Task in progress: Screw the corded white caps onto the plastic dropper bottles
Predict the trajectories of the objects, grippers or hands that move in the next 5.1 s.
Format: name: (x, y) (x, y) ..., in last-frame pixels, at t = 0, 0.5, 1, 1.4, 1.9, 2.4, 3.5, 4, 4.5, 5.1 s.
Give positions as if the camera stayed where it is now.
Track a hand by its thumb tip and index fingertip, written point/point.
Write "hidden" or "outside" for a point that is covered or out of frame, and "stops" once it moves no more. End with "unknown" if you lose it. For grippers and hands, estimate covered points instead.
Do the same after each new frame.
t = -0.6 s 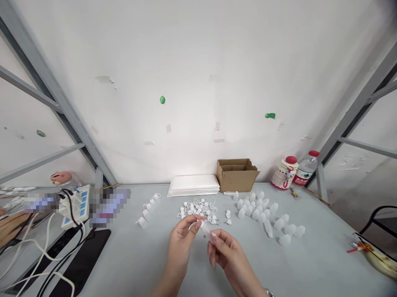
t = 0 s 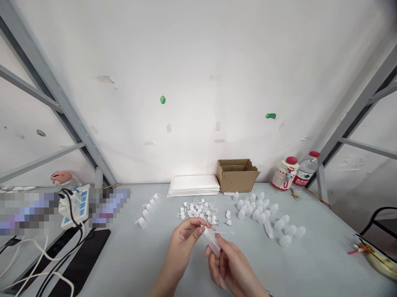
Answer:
translucent plastic dropper bottle: (212, 241) (212, 243) (219, 237) (218, 250) (215, 256) (216, 261) (215, 251) (212, 246) (128, 246) (148, 237)
white corded cap: (205, 230) (205, 233) (214, 223) (209, 238) (207, 246) (207, 250) (204, 244) (202, 240) (122, 246) (138, 243)
left hand: (205, 226)/(206, 227) (204, 227)/(206, 229) (196, 218)/(204, 206) (199, 222)/(202, 211) (185, 220)/(196, 210) (191, 231)/(203, 214) (187, 222)/(207, 216) (197, 229)/(206, 236) (132, 239)/(124, 232) (147, 238)/(145, 234)
right hand: (216, 230)/(206, 254) (215, 235)/(206, 252) (225, 230)/(214, 248) (222, 244)/(213, 259) (219, 253)/(214, 267) (218, 258)/(214, 273) (216, 252)/(215, 263) (211, 246)/(209, 256) (200, 248)/(196, 238) (201, 253)/(194, 245)

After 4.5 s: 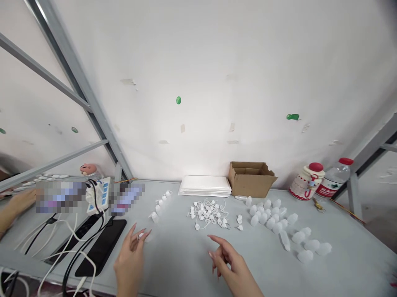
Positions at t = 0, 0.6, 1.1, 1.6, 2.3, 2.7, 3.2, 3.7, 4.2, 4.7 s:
translucent plastic dropper bottle: (141, 238) (159, 231) (195, 249) (148, 232) (150, 226) stops
white corded cap: (136, 237) (150, 237) (191, 244) (146, 228) (147, 223) stops
translucent plastic dropper bottle: (254, 220) (254, 220) (254, 220) (254, 220) (254, 220) (254, 220) (254, 221) (247, 232) (239, 234) (226, 237)
white corded cap: hidden hidden hidden hidden hidden hidden hidden hidden (196, 205) (210, 214)
left hand: (145, 232)/(139, 224) (159, 233)/(157, 228) (196, 249)/(193, 233) (153, 227)/(145, 222) (160, 228)/(148, 223) (198, 235)/(197, 225) (206, 234)/(210, 227) (211, 219)/(215, 221) (196, 204)/(194, 202) (207, 213)/(211, 214)
right hand: (210, 251)/(206, 239) (210, 255)/(203, 246) (196, 257)/(193, 255) (198, 259)/(197, 246) (206, 255)/(204, 248) (253, 223)/(253, 217) (253, 220)/(252, 218) (245, 229)/(246, 230) (238, 234)/(237, 232) (227, 235)/(220, 226)

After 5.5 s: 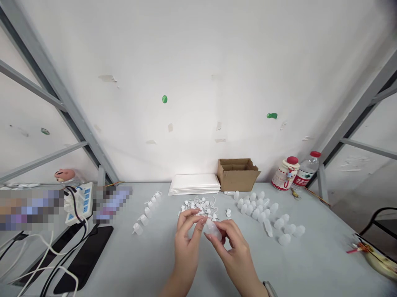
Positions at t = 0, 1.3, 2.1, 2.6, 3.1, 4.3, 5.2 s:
translucent plastic dropper bottle: (213, 230) (213, 232) (212, 241) (213, 237) (211, 237) (206, 232) (208, 232)
white corded cap: (205, 220) (210, 223) (208, 229) (209, 226) (205, 224) (200, 221) (201, 221)
left hand: (204, 218)/(207, 220) (209, 226)/(218, 225) (205, 221)/(216, 231) (210, 222)/(219, 228) (203, 218)/(212, 220) (199, 217)/(211, 223) (198, 220)/(211, 220)
right hand: (211, 234)/(211, 227) (209, 236)/(209, 238) (214, 232)/(207, 245) (216, 234)/(212, 244) (214, 230)/(211, 243) (212, 231)/(203, 243) (212, 230)/(205, 244)

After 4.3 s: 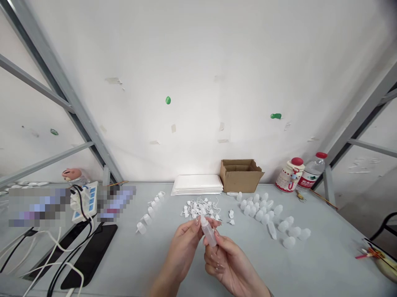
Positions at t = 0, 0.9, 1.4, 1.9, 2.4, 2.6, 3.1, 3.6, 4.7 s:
translucent plastic dropper bottle: (209, 233) (210, 233) (211, 236) (211, 237) (211, 235) (212, 233) (235, 224) (234, 224) (214, 236)
white corded cap: (190, 224) (190, 224) (190, 224) (190, 224) (190, 224) (190, 224) (190, 224) (190, 221) (210, 223)
left hand: (202, 217)/(214, 223) (200, 220)/(213, 220) (202, 225)/(214, 224) (202, 228)/(210, 226) (204, 232)/(214, 222) (200, 222)/(211, 218) (191, 229)/(187, 224) (187, 223)/(188, 224) (204, 222)/(207, 221)
right hand: (214, 231)/(205, 243) (215, 231)/(208, 244) (216, 233)/(210, 248) (213, 241)/(212, 250) (215, 239)/(207, 244) (215, 237)/(208, 239) (237, 228)/(231, 231) (236, 230)/(231, 228) (212, 245)/(213, 239)

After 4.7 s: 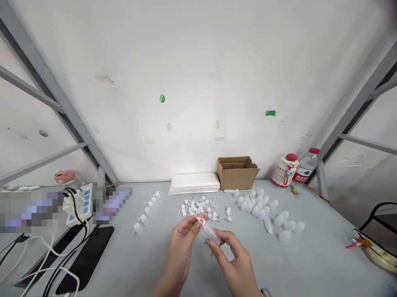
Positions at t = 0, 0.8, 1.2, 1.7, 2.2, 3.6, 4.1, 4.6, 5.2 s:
translucent plastic dropper bottle: (212, 233) (212, 233) (214, 234) (215, 230) (213, 232) (209, 232) (208, 232) (208, 238) (205, 240)
white corded cap: (200, 221) (200, 224) (203, 224) (204, 229) (203, 227) (197, 224) (198, 225) (197, 228) (197, 229)
left hand: (201, 220)/(204, 219) (203, 222)/(205, 221) (202, 222)/(204, 221) (204, 226)/(205, 222) (201, 223)/(204, 222) (197, 223)/(202, 211) (200, 220)/(203, 220) (202, 221)/(207, 221) (200, 221)/(206, 222)
right hand: (209, 242)/(210, 236) (209, 235)/(207, 228) (213, 239)/(212, 226) (217, 224)/(213, 241) (213, 239)/(212, 231) (217, 222)/(208, 245) (211, 227)/(205, 242) (210, 231)/(203, 248) (208, 237)/(202, 247)

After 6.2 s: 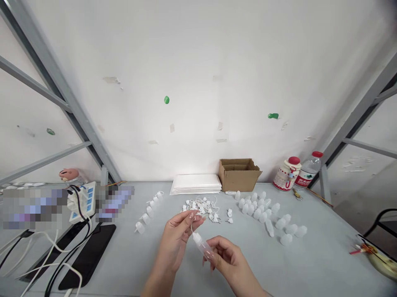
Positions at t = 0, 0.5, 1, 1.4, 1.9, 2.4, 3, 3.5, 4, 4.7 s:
translucent plastic dropper bottle: (204, 248) (210, 241) (210, 241) (208, 239) (208, 236) (204, 238) (151, 247) hidden hidden (135, 239)
white corded cap: (197, 238) (203, 230) (202, 230) (202, 230) (202, 227) (199, 229) (151, 244) hidden hidden (132, 236)
left hand: (195, 213)/(196, 211) (192, 215)/(191, 211) (195, 214)/(193, 213) (195, 215)/(194, 215) (193, 215)/(195, 213) (196, 217)/(199, 222) (159, 242)/(147, 233) unknown
right hand: (206, 248)/(203, 252) (212, 243)/(209, 251) (212, 243)/(209, 251) (211, 243)/(209, 252) (209, 240)/(206, 248) (207, 241)/(204, 249) (189, 248)/(186, 239) (188, 252)/(184, 251) (190, 251)/(186, 253) (204, 243)/(199, 243)

